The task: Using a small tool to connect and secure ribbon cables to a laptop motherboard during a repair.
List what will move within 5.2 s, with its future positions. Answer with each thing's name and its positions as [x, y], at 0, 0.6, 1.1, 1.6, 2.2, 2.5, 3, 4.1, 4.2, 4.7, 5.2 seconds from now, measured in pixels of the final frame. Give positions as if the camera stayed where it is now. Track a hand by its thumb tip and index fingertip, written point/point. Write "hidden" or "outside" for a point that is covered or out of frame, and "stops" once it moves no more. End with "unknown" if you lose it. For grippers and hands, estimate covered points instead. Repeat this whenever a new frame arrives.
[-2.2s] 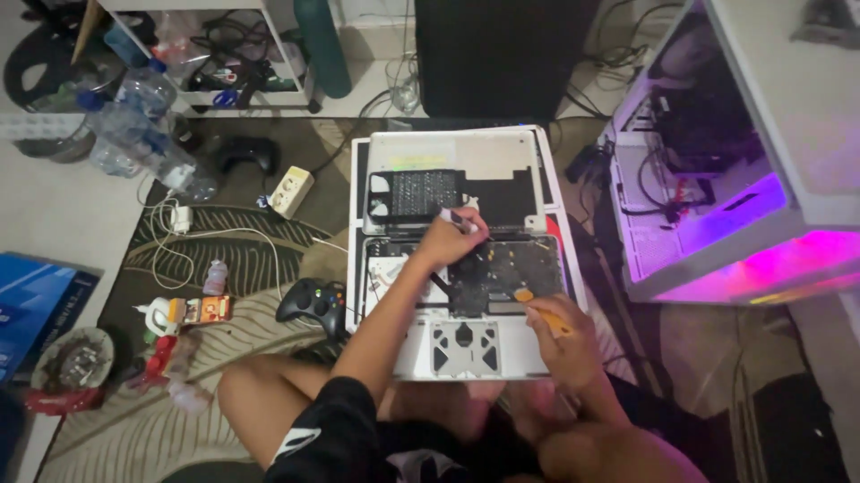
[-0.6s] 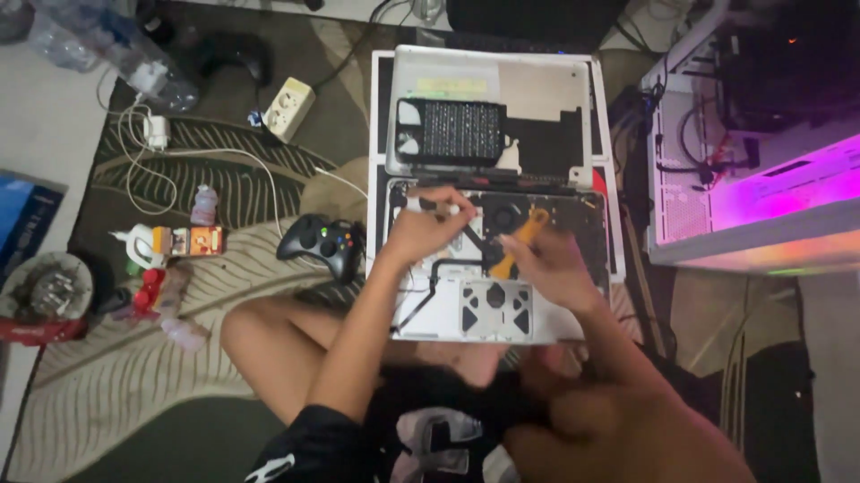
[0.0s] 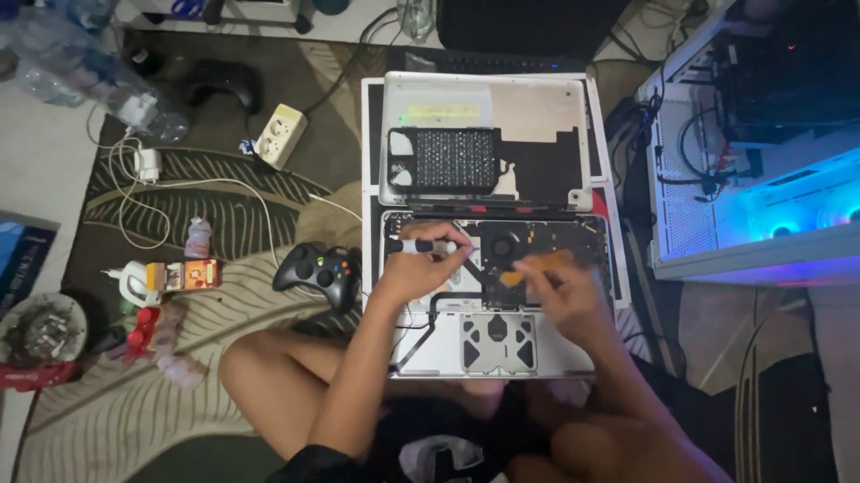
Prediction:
black and silver precision screwdriver: [430, 247] [431, 249] [432, 249] [432, 249] [432, 248] [430, 248] [441, 229] [316, 90] [326, 101] [396, 180] [427, 221]
small orange-handled brush: [535, 268] [536, 281] [539, 285] [542, 280] [542, 284] [541, 287] [546, 267] [583, 240] [595, 228] [735, 216] [542, 201]
left hand: [463, 251]/[465, 244] [467, 253]/[471, 248] [469, 254]/[471, 247] [467, 255]/[471, 247] [464, 264]/[469, 257] [462, 261]/[466, 255] [470, 242]/[473, 239] [358, 122]/[362, 111] [368, 132]/[370, 121] [434, 180]/[435, 174] [468, 218]/[470, 212]
right hand: [517, 273]/[521, 289] [512, 289]/[522, 310] [521, 291]/[519, 302] [523, 284]/[521, 297] [520, 284]/[520, 293] [518, 295]/[520, 307] [528, 265]/[529, 281] [577, 235]/[576, 244] [623, 228]/[617, 241] [754, 210]/[726, 219] [546, 200]/[536, 225]

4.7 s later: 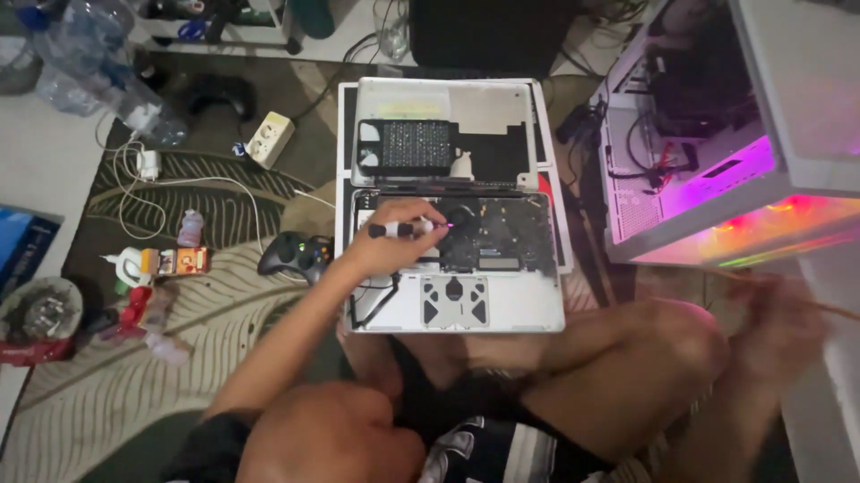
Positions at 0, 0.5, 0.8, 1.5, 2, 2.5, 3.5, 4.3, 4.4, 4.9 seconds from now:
black and silver precision screwdriver: [400, 229] [431, 272] [437, 272] [439, 279] stops
small orange-handled brush: [766, 287] [555, 250] [559, 260] [563, 257] [563, 276] [572, 266] [578, 262] [566, 262] [564, 269] [570, 263]
left hand: [440, 231]/[442, 224] [475, 271]/[477, 264] [480, 269]/[484, 264] [485, 274]/[487, 269] stops
right hand: [787, 284]/[755, 288] [559, 250]/[547, 275] [556, 258]/[541, 266] [559, 253]/[546, 262] [554, 268]/[547, 288] [570, 257]/[553, 271] [572, 251]/[561, 275] [552, 258]/[542, 265] [556, 263]/[545, 272] [559, 258]/[546, 262]

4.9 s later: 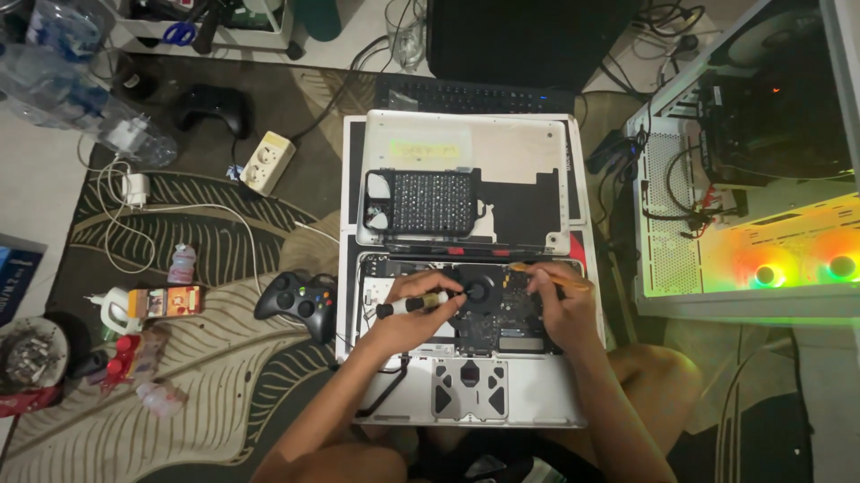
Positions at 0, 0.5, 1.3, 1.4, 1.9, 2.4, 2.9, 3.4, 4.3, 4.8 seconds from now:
right hand: [539, 272]/[526, 276] [539, 272]/[528, 276] [534, 275]/[524, 278] [534, 277]/[522, 293] [535, 269]/[526, 276] [543, 276]/[529, 288] [541, 277]/[528, 292] [538, 270]/[524, 280] [543, 272]/[531, 288] [538, 269]/[529, 281]

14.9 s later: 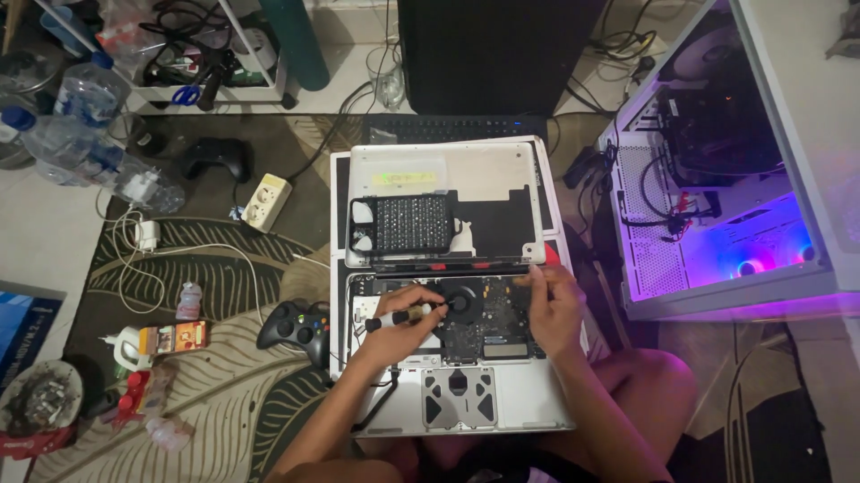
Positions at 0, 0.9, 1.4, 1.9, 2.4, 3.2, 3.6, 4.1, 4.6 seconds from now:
black and silver precision screwdriver: [400, 317] hidden hidden hidden hidden [460, 398] [429, 316] stops
left hand: [443, 308]/[443, 302] [497, 414]/[528, 413] [446, 450]/[494, 430] [485, 475]/[489, 470] [490, 467]/[488, 468] [517, 383]/[524, 371] [475, 309]/[475, 299] stops

